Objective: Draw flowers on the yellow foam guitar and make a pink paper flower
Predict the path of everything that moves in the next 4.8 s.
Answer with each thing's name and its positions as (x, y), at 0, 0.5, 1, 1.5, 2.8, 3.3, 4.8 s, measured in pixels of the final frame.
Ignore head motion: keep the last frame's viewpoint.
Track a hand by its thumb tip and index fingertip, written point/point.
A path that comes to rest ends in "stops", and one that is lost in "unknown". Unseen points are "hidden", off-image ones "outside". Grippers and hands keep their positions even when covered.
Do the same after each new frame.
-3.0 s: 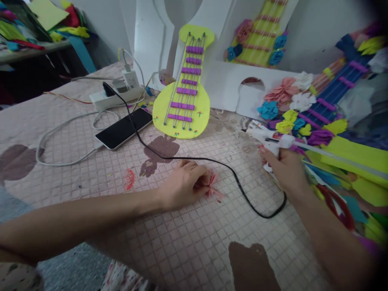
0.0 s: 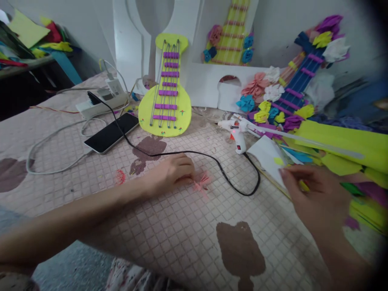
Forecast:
pink paper flower: (201, 182) (210, 189) (216, 193) (209, 183) stops
left hand: (195, 179)/(195, 183) (211, 176)/(216, 179) (207, 194)/(206, 193) (207, 178)/(204, 175) (205, 172)/(207, 173) (205, 169)/(209, 167) (196, 160)/(201, 158)

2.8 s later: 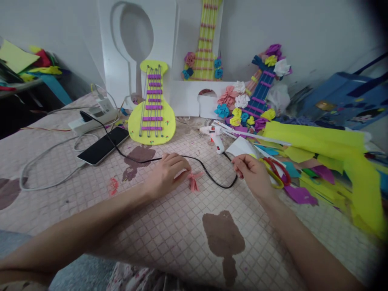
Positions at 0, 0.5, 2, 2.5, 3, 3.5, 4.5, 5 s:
thin wooden stick: (253, 177) (253, 177) (253, 177) (253, 177) (258, 171) (263, 164) (207, 182) (209, 183)
left hand: (188, 170)/(190, 172) (188, 168)/(192, 166) (181, 162)/(185, 160) (182, 165)/(187, 163) (182, 164)/(188, 162) (184, 165)/(188, 164) (194, 190)/(189, 186) (185, 188)/(183, 190)
right hand: (235, 160)/(233, 164) (211, 176)/(210, 176) (245, 152)/(246, 156) (233, 133)/(232, 132) (247, 168)/(249, 171) (263, 173)/(259, 169) (201, 189)/(201, 187) (206, 187)/(206, 189)

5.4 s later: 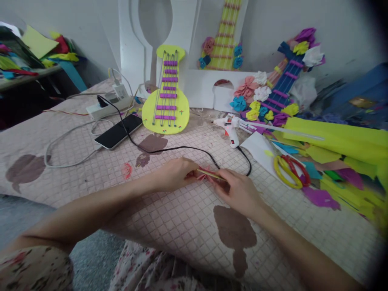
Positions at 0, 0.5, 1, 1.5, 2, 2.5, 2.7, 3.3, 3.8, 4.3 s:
pink paper flower: (203, 175) (206, 172) (210, 173) (208, 175) (210, 173) (209, 174) (208, 174) (209, 174) (208, 173) (214, 173)
thin wooden stick: (218, 177) (214, 180) (217, 178) (217, 174) (219, 178) (215, 180) (214, 179) (214, 183) (206, 178) (211, 179)
left hand: (195, 179)/(196, 180) (199, 175)/(203, 170) (203, 176)/(203, 174) (207, 174)/(204, 170) (203, 173)/(204, 175) (200, 175)/(207, 177) (201, 176)/(205, 179) (206, 178)/(206, 178) (205, 176)/(208, 176) (209, 177)/(209, 176)
right hand: (215, 182)/(214, 181) (212, 181)/(211, 181) (213, 178)/(214, 168) (214, 177)/(216, 175) (218, 177)/(216, 176) (212, 183)/(212, 178) (212, 181)/(211, 179) (217, 183)/(211, 182) (215, 181)/(212, 178) (214, 181)/(211, 176)

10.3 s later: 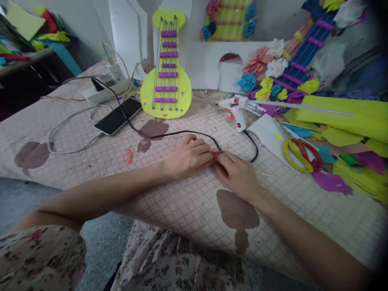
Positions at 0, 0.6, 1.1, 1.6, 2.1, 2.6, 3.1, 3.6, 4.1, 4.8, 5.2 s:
left hand: (212, 160)/(208, 161) (210, 162)/(208, 162) (210, 162)/(207, 162) (210, 162)/(207, 162) (210, 163)/(209, 164) (210, 168)/(209, 168) (210, 166)/(211, 166) (208, 165)/(210, 165) (210, 164)/(209, 163) stops

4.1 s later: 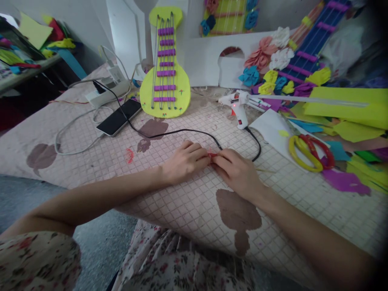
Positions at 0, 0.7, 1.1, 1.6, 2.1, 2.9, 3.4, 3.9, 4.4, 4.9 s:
thin wooden stick: (262, 170) (262, 168) (264, 169) (262, 168) (262, 168) (256, 168) (222, 166) (221, 166) (270, 148) hidden
left hand: (209, 163)/(208, 162) (212, 162)/(207, 161) (211, 161)/(206, 160) (210, 162)/(205, 161) (210, 161)/(205, 162) (211, 163)/(205, 164) (209, 162)/(205, 162) (209, 164)/(206, 163) (206, 162)/(204, 162) (201, 164)/(201, 163)
right hand: (215, 164)/(212, 164) (215, 164)/(212, 163) (215, 163)/(213, 164) (215, 164)/(214, 164) (215, 164)/(213, 165) (212, 168)/(215, 172) (219, 169)/(219, 166) (224, 168)/(224, 170) (271, 155)/(272, 157) (254, 130)/(259, 123)

